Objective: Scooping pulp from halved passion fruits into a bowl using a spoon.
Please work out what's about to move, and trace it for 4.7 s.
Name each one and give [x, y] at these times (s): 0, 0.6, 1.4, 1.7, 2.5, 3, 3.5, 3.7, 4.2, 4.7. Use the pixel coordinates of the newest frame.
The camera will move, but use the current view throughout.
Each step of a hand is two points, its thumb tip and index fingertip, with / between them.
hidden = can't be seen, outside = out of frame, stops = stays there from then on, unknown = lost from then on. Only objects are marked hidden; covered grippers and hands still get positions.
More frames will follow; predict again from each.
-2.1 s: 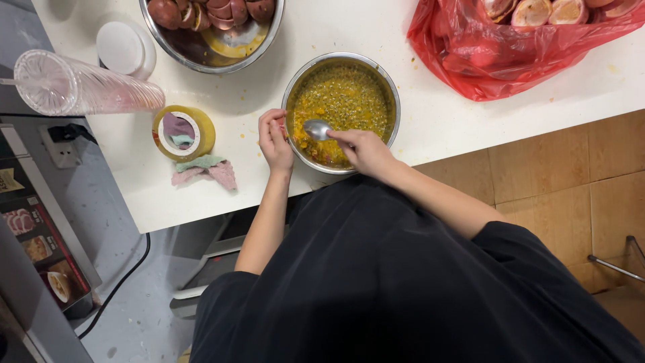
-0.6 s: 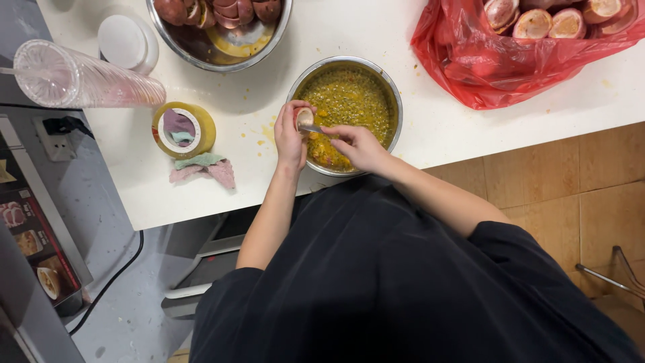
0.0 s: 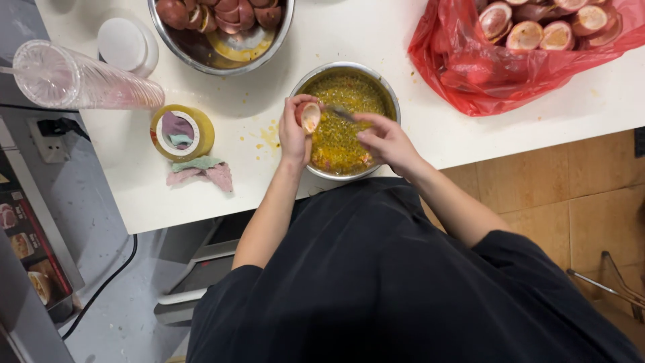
metal spoon: [341, 113] [389, 88] [457, 54] [422, 72] [335, 112] [331, 121] [329, 138] [333, 133] stops
passion fruit half: [309, 117] [442, 69] hidden hidden hidden hidden hidden hidden hidden hidden
left hand: [294, 100]/[312, 100] [308, 110]/[326, 100] outside outside [303, 105]/[322, 100] [306, 110]/[321, 104] [325, 110]/[334, 118] [323, 108]/[334, 113] [318, 107]/[329, 114] [313, 106]/[324, 111]
right hand: [358, 143]/[347, 128] [433, 62]/[457, 41] [448, 84]/[461, 65] [421, 101]/[433, 82] [358, 130]/[350, 112] [357, 136]/[345, 121] [350, 142]/[336, 134] [355, 142]/[340, 133] [351, 147]/[337, 136] [347, 141]/[338, 135]

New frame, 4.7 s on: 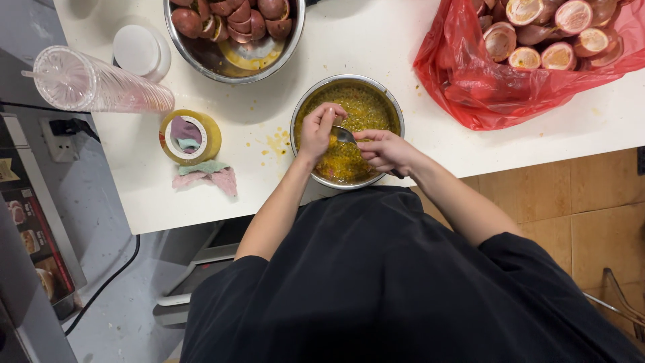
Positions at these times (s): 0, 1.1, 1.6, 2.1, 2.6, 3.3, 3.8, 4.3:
metal spoon: [344, 135] [334, 143] [336, 137] [343, 151] [318, 148] [324, 156] [342, 159] [343, 156]
passion fruit half: [334, 119] [325, 124] [324, 125] [304, 136] [301, 143] [290, 141] [287, 146] [283, 144]
left hand: [330, 109]/[340, 113] [317, 111]/[329, 115] [317, 111]/[329, 115] [303, 126]/[312, 126] [299, 135]/[303, 131] [279, 138]/[286, 132] stops
right hand: [361, 144]/[352, 138] [352, 155]/[342, 144] [358, 150]/[346, 142] [361, 161]/[351, 152] [338, 164]/[325, 155] [343, 162]/[329, 156] [363, 158]/[346, 155] [359, 153]/[342, 155]

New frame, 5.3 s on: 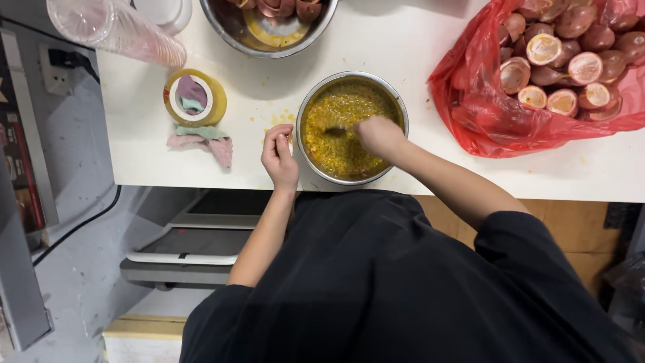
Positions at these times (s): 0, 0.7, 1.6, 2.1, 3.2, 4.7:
metal spoon: [338, 131] [372, 119] [347, 109] [577, 32] [440, 79] [349, 144]
passion fruit half: [286, 142] [287, 146] [350, 139] [541, 92] [505, 79] [505, 79]
passion fruit half: hidden hidden hidden outside outside [344, 126]
left hand: [281, 135]/[290, 131] [281, 138]/[290, 135] [348, 129]/[343, 115] [324, 98]/[324, 90] outside [341, 113]/[352, 117]
right hand: [365, 137]/[366, 138] [391, 129]/[386, 128] [349, 160]/[372, 107] [519, 77]/[599, 36] [433, 117]/[454, 96] [375, 161]/[362, 146]

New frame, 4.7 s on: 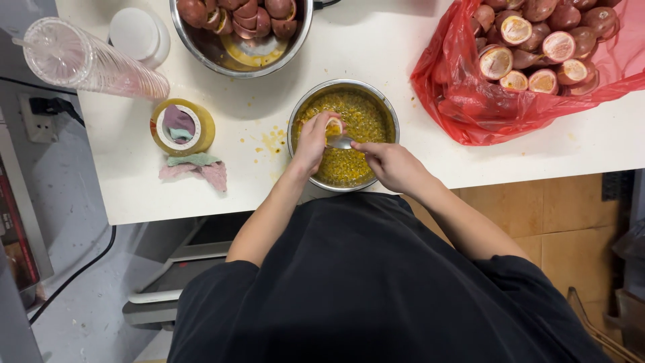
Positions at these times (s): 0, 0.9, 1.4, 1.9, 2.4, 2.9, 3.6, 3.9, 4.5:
metal spoon: [341, 143] [351, 138] [345, 140] [336, 145] [331, 140] [334, 143] [331, 138] [322, 147] [299, 151]
passion fruit half: [333, 127] [336, 131] [336, 127] [330, 127] [323, 128] [326, 126] [320, 131] [311, 127] [283, 143]
left hand: [328, 115]/[340, 118] [341, 128]/[347, 124] [338, 119]/[348, 120] [328, 119]/[338, 121] [318, 118]/[329, 119] [323, 118]/[333, 118] [312, 118]/[326, 117] [305, 118]/[316, 116] [273, 134]/[283, 128]
right hand: [369, 157]/[353, 144] [372, 155]/[360, 144] [363, 162]/[352, 154] [358, 158]/[352, 153] [350, 152]/[344, 152] [351, 155]/[342, 159] [351, 153]/[341, 158] [344, 160]/[334, 166] [322, 163]/[317, 158]

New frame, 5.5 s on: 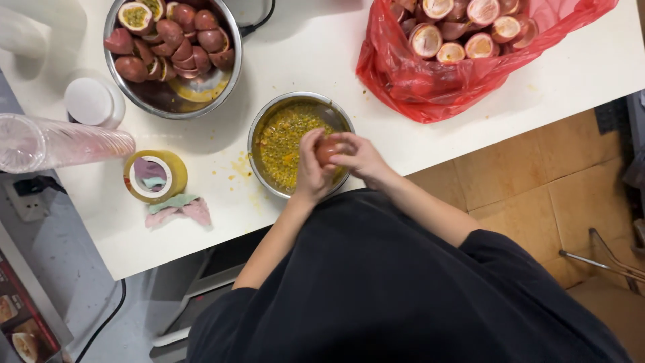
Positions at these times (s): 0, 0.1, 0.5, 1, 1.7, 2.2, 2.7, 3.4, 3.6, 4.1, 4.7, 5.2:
metal spoon: [425, 45] [444, 28] outside [471, 40] [408, 69] [317, 139] [312, 146] [318, 154] [320, 165] [321, 167] [322, 156] [329, 148]
passion fruit half: [329, 150] [362, 125] [506, 6] [498, 6] stops
passion fruit half: hidden hidden hidden hidden [188, 57] [299, 151] [304, 152] [310, 156] [309, 161] [309, 163] [308, 156] [307, 155]
left hand: [332, 166]/[319, 132] [340, 158]/[326, 123] [232, 94]/[211, 84] [199, 26]/[167, 43] [203, 60]/[179, 59] [316, 155]/[294, 137] [321, 161]/[307, 139] [319, 167]/[314, 144] [314, 175]/[311, 150] [314, 178]/[311, 154] [308, 164]/[312, 145] [307, 149]/[314, 136]
right hand: [334, 157]/[333, 137] [366, 130]/[371, 109] [485, 21]/outside [443, 80]/[461, 58] [399, 101]/[407, 81] [350, 146]/[344, 136] [343, 152]/[338, 148] [346, 160]/[333, 148] [347, 167]/[330, 162] [355, 170]/[334, 165] [343, 161]/[335, 162] [357, 155]/[345, 148]

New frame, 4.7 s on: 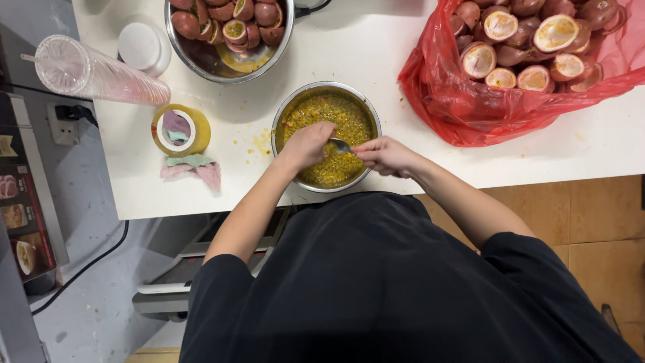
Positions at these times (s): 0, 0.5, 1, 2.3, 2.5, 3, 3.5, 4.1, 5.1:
metal spoon: [341, 145] [349, 137] [338, 148] [308, 161] [298, 162] [298, 163] [297, 166] [298, 160] [288, 166]
passion fruit half: [326, 140] [327, 140] [327, 139] [284, 162] [279, 159] [275, 160] [273, 159] stops
left hand: [324, 149]/[333, 131] [327, 133]/[338, 122] [323, 150]/[330, 132] [294, 178]/[282, 144] [291, 176]/[276, 145] [287, 176]/[273, 145] [287, 176]/[273, 144] [287, 177]/[272, 146] [282, 177]/[267, 146]
right hand: [360, 155]/[352, 154] [374, 151]/[365, 142] [361, 160]/[349, 149] [332, 173]/[320, 163] [320, 175]/[308, 165] [320, 174]/[309, 166] [317, 175]/[306, 168] [319, 171]/[310, 163] [316, 180]/[298, 170]

